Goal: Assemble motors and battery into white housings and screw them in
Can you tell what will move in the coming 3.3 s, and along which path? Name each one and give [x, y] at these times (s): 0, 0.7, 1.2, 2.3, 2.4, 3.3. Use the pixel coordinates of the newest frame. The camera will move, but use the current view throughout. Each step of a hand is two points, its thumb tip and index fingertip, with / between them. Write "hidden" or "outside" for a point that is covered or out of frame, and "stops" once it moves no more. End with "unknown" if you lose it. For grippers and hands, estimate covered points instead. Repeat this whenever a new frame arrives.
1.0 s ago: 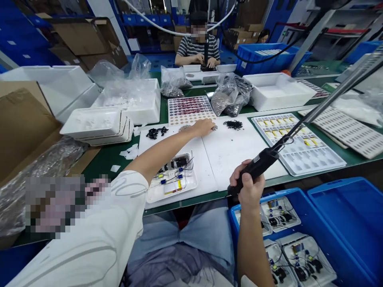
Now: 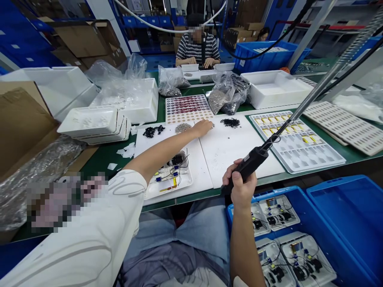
black electric screwdriver: [247, 167] [239, 148] [182, 90] [182, 79] [178, 84] [164, 88]
right hand: [232, 169]/[235, 164] [229, 150]/[231, 146] [172, 79]/[183, 88] [180, 63]/[178, 69] [180, 65]/[174, 66] [154, 75]/[160, 52]

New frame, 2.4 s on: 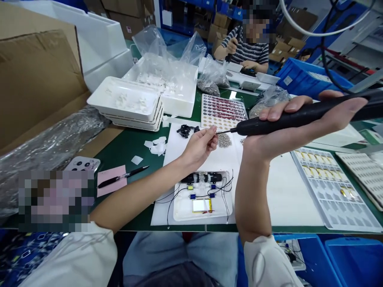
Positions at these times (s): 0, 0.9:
black electric screwdriver: [308, 115] [297, 118]
right hand: [360, 101]/[312, 88] [354, 115]/[313, 63]

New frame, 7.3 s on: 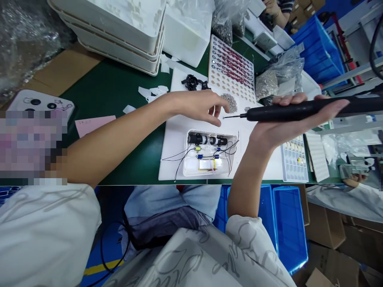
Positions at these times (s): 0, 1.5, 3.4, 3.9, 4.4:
black electric screwdriver: [311, 110] [343, 141] hidden hidden hidden
left hand: [220, 125]/[227, 116] [243, 137]/[244, 134] [195, 159]/[220, 130] [199, 154]/[227, 131] [209, 157]/[225, 134]
right hand: [348, 104]/[316, 97] outside/[382, 128] unknown

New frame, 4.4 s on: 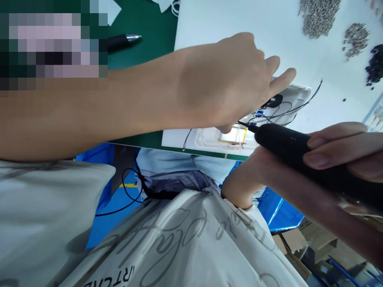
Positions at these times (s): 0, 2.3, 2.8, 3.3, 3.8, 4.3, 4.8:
left hand: [239, 124]/[286, 86] [220, 126]/[297, 74] [226, 124]/[280, 80] [227, 123]/[279, 79] [322, 86]/[341, 52] [360, 121]/[346, 102] [378, 128]/outside

